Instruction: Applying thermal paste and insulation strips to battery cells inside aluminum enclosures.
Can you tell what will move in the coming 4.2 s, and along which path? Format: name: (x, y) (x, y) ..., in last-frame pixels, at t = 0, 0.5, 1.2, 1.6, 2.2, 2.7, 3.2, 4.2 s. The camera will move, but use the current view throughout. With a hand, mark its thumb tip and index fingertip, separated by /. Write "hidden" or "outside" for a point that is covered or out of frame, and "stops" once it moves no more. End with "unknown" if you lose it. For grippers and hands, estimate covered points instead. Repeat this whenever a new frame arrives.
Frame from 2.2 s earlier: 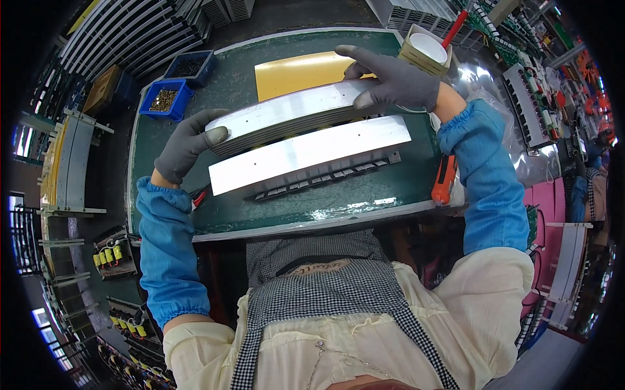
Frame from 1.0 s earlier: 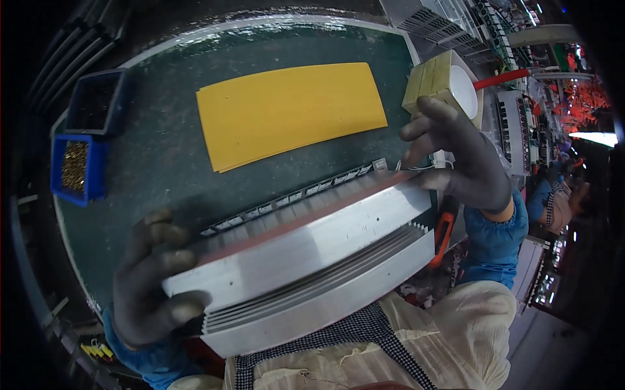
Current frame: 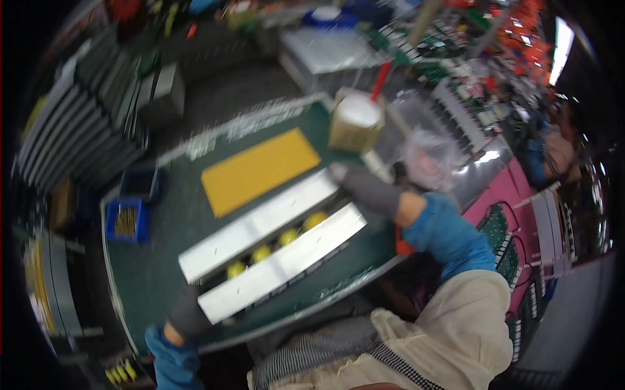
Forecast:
aluminum heatsink assembly with circuit board: (273, 248) (282, 258) (304, 286) (300, 280) (309, 269) (302, 271) (302, 275) (292, 278)
pink insulation strip: (268, 224) (270, 226) (315, 298) (314, 283) (329, 262) (300, 281) (287, 311) (282, 273)
left hand: (236, 324)/(221, 272) (225, 303)/(218, 276) (234, 322)/(201, 311) (226, 312)/(208, 295) (250, 370)/(203, 327) (228, 341)/(218, 336) (216, 329)/(216, 322) (179, 280)/(188, 264)
right hand: (332, 166)/(320, 171) (362, 215)/(343, 172) (398, 279)/(386, 205) (398, 262)/(390, 196) (396, 263)/(387, 192) (391, 254)/(382, 188) (393, 259)/(383, 193) (385, 246)/(369, 192)

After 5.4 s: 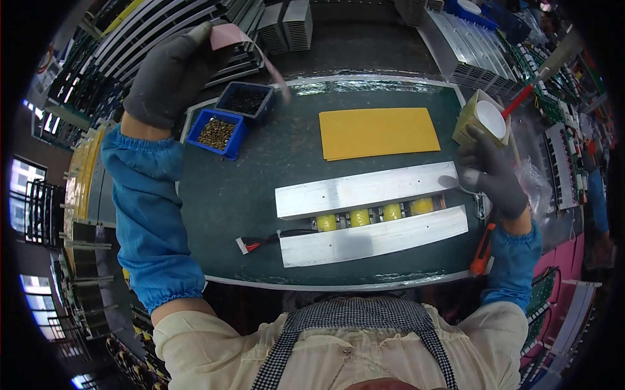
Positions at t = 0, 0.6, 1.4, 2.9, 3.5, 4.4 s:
pink insulation strip: (256, 49) (244, 86) (199, 130) (239, 225) (160, 221) (189, 187)
red-handled paste brush: (517, 101) (517, 101) (517, 101) (517, 101) (517, 101) (550, 120)
left hand: (199, 32)/(220, 27) (101, 7)/outside unknown
right hand: (466, 177)/(467, 131) (486, 223)/(492, 132) (459, 309)/(518, 189) (227, 57)/(227, 112) (553, 139)/(547, 116) (568, 109)/(577, 93)

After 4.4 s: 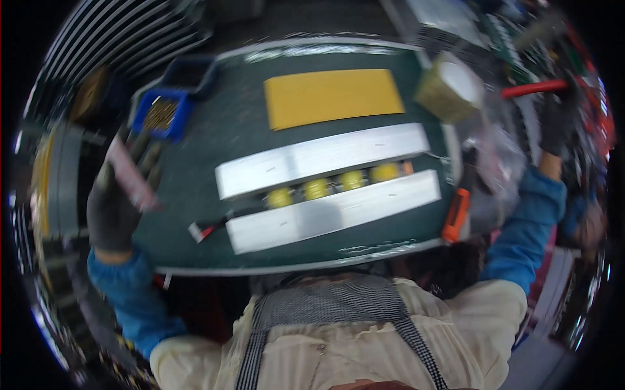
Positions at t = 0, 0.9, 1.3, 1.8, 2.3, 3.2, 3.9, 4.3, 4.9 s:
aluminum heatsink assembly with circuit board: (332, 185) (332, 185) (332, 185) (331, 182) (331, 182) (340, 224) (334, 233) stops
pink insulation strip: (131, 175) (187, 187) (193, 191) (200, 187) (205, 187) (192, 214) (197, 240) stops
red-handled paste brush: (529, 90) (496, 111) (491, 132) (454, 137) (448, 141) (493, 196) (406, 197) (326, 153) (304, 164)
left hand: (98, 172)/(129, 131) (184, 171)/(199, 149) (199, 171)/(209, 155) (221, 171)/(225, 161) (228, 174)/(229, 162) (237, 260)/(196, 182) (253, 285)/(191, 202) (253, 288)/(192, 206) (252, 286)/(197, 207)
right hand: (550, 81)/(562, 68) (477, 101)/(473, 85) (480, 117)/(475, 94) (430, 146)/(432, 122) (422, 149)/(429, 112) (449, 234)/(477, 192) (429, 210)/(398, 152) (283, 165)/(307, 123) (253, 178)/(282, 131)

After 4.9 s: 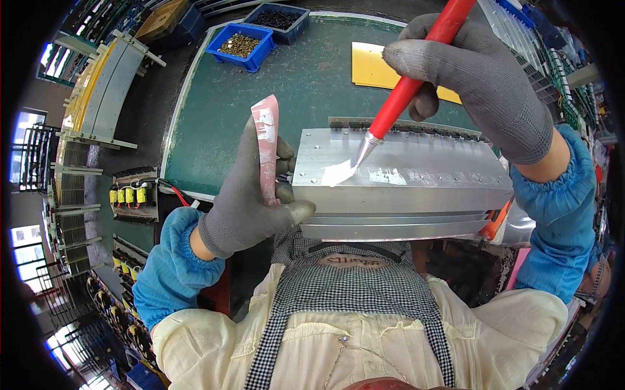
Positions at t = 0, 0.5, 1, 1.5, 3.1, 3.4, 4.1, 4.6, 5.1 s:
red-handled paste brush: (415, 80) (486, 91) (398, 77) (506, 114) (519, 120) hidden (532, 120) (576, 119) (493, 108)
left hand: (305, 212)/(275, 112) (306, 216)/(282, 120) (302, 218)/(275, 118) (303, 215)/(283, 132) (307, 218)/(285, 135) (300, 223)/(268, 131) (295, 219)/(271, 134) (317, 215)/(287, 135) (307, 218)/(281, 138)
right hand: (396, 54)/(400, 52) (478, 66)/(472, 70) (373, 37)/(386, 69) (501, 88)/(495, 87) (517, 100)/(509, 96) unknown

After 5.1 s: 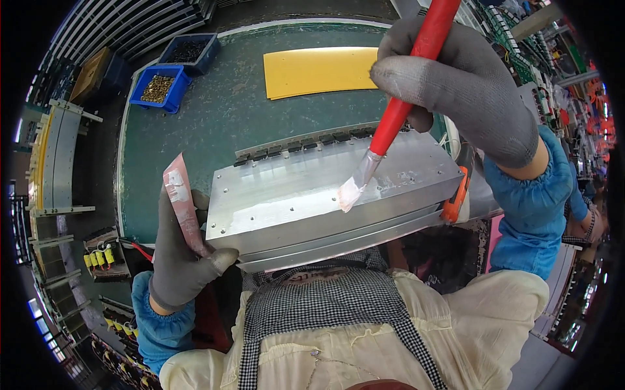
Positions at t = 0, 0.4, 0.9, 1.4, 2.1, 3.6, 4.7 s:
aluminum heatsink assembly with circuit board: (334, 198) (341, 187) (341, 195) (336, 197) (339, 192) (343, 193) (326, 197)
pink insulation strip: (183, 207) (183, 197) (189, 195) (188, 201) (190, 195) (184, 204) (192, 204)
red-handled paste brush: (405, 96) (465, 82) (467, 23) (462, 42) (523, 52) (489, 84) (292, 114)
left hand: (235, 259)/(197, 184) (242, 253)/(197, 170) (237, 249)/(194, 161) (235, 253)/(190, 164) (235, 248)/(192, 157) (237, 260)/(194, 182) (237, 258)/(204, 177)
right hand: (388, 79)/(384, 63) (450, 67)/(448, 71) (420, 43)/(412, 65) (425, 57)/(408, 62) (518, 35)/(488, 30) (473, 72)/(472, 60) (249, 92)/(283, 105)

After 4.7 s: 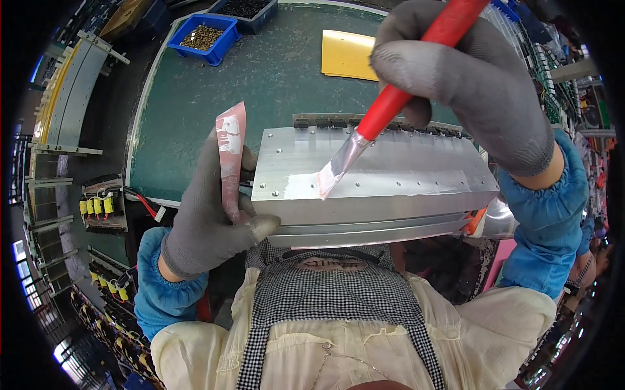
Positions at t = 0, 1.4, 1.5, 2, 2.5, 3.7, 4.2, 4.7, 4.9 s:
red-handled paste brush: (405, 86) (510, 130) (514, 132) (511, 127) (516, 123) (520, 114) (567, 136) (501, 112) (508, 120)
left hand: (271, 228)/(249, 134) (282, 231)/(233, 119) (286, 237)/(233, 119) (285, 239)/(233, 119) (286, 228)/(225, 112) (269, 226)/(234, 130) (278, 224)/(236, 120) (272, 224)/(230, 116) (277, 220)/(229, 111)
right hand: (373, 50)/(391, 75) (512, 113)/(497, 105) (516, 112)/(505, 107) (507, 116)/(496, 114) (523, 104)/(508, 101) (507, 94)/(508, 84) (551, 115)/(552, 101) (511, 88)/(492, 85) (506, 96)/(495, 94)

